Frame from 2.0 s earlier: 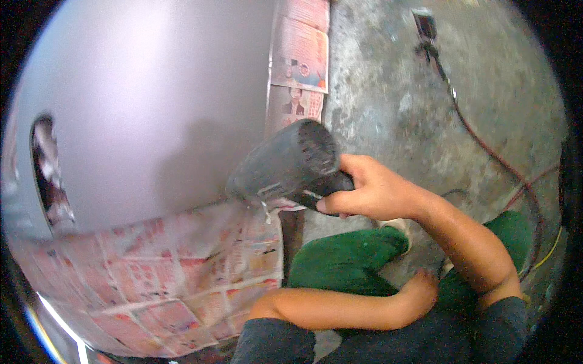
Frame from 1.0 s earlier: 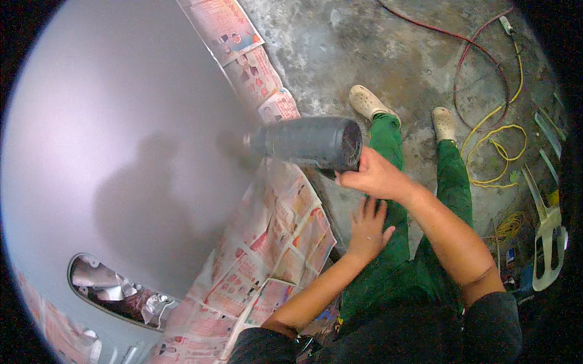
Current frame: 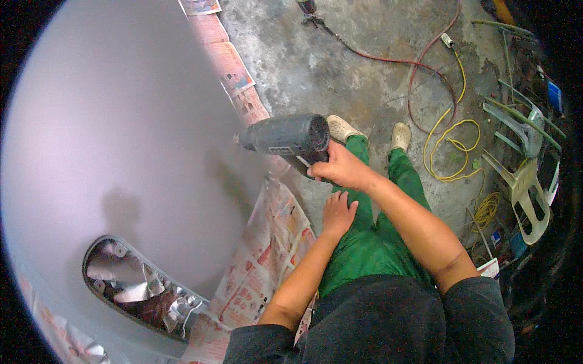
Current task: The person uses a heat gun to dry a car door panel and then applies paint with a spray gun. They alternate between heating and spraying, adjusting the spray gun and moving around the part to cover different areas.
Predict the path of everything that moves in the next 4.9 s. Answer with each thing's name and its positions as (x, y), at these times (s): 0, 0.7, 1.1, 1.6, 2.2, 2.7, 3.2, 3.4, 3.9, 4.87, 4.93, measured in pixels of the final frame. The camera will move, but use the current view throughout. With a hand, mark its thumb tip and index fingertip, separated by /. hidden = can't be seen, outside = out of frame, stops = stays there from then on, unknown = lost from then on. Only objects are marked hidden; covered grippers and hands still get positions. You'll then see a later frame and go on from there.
dark grey heat gun: (290, 136) (304, 146) (360, 158) (544, 158) (558, 201) (541, 139) (538, 134) (540, 135) hidden hidden hidden
red air hose: (392, 61) (392, 61) (392, 61) (392, 61) (392, 61) (392, 61) (392, 61) (392, 61) (392, 61) (372, 51) (370, 49)
left hand: (355, 203)/(345, 193) (357, 206)/(348, 198) (370, 206)/(361, 197) (426, 187)/(417, 175) (445, 152)/(436, 139) (467, 167)/(457, 156) (494, 183)/(484, 181) (504, 186)/(494, 192) (484, 190)/(480, 191) (393, 84)/(389, 78) (391, 85)/(384, 74)
right hand: (312, 174)/(308, 161) (319, 179)/(313, 167) (354, 189)/(336, 169) (527, 166)/(524, 170) (546, 200)/(545, 200) (529, 141)/(534, 145) (527, 140)/(534, 147) (523, 141)/(529, 143) (437, 74)/(434, 75) (322, 24)/(320, 21) (321, 24)/(319, 21)

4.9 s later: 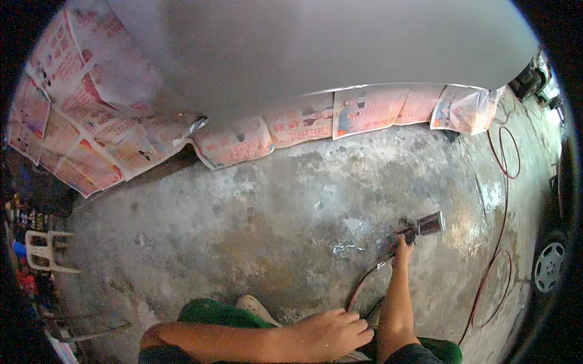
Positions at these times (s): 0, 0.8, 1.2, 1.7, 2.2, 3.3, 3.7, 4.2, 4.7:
paint spray gun with metal cup: (419, 229) (377, 157) (376, 153) (377, 135) (351, 132) (425, 119) (313, 112) (456, 114) (331, 120)
red air hose: (356, 291) (325, 307) (324, 307) (318, 305) (328, 305) (319, 306) (315, 307) (322, 302) (340, 310)
left hand: (350, 349)/(366, 335) (339, 252)/(338, 250) (340, 248)/(335, 246) (319, 260)/(324, 245) (315, 261)/(318, 246) (315, 263)/(318, 246) (313, 259)/(316, 243) (315, 262)/(316, 244) (316, 262)/(318, 245)
right hand: (401, 237)/(404, 235) (336, 203)/(329, 197) (335, 207)/(329, 201) (327, 184)/(346, 171) (312, 192)/(329, 180) (368, 171)/(365, 172) (271, 191)/(272, 183) (406, 153)/(392, 146) (297, 199)/(318, 165)

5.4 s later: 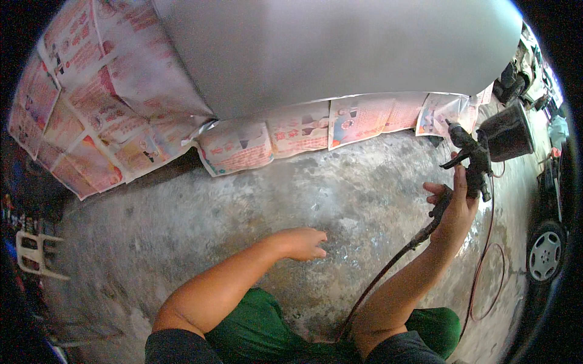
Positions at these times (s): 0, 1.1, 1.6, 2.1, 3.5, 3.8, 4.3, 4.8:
paint spray gun with metal cup: (480, 150) (332, 166) (328, 172) (366, 182) (376, 223) (363, 252) (93, 345) hidden
red air hose: (372, 286) (321, 301) (310, 302) (317, 279) (498, 280) (518, 305) hidden hidden
left hand: (323, 256)/(322, 240) (316, 191)/(315, 184) (303, 190)/(301, 188) (308, 208)/(308, 200) (301, 269)/(295, 260) (314, 297)/(312, 289) outside unknown
right hand: (461, 165)/(457, 163) (322, 186)/(312, 194) (308, 189)/(304, 191) (349, 189)/(350, 189) (358, 237)/(362, 234) (352, 311)/(368, 273) unknown

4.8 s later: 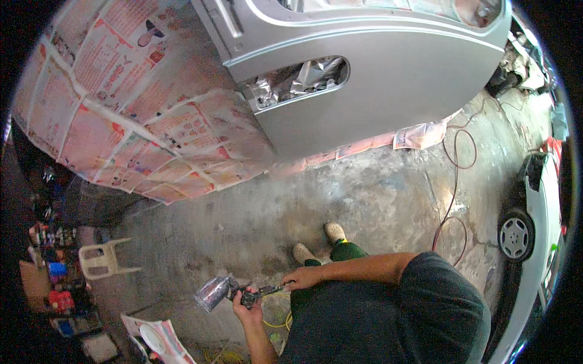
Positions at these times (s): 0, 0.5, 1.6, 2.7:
paint spray gun with metal cup: (230, 291) (249, 310) (192, 318) (108, 286)
red air hose: (439, 232) (432, 160) hidden hidden
left hand: (236, 292)/(242, 290) (259, 307)/(264, 302) (197, 318)/(199, 317) (109, 290)/(111, 292)
right hand: (287, 291)/(283, 286) (296, 284)/(295, 281) (235, 224)/(240, 217) (123, 245)/(126, 244)

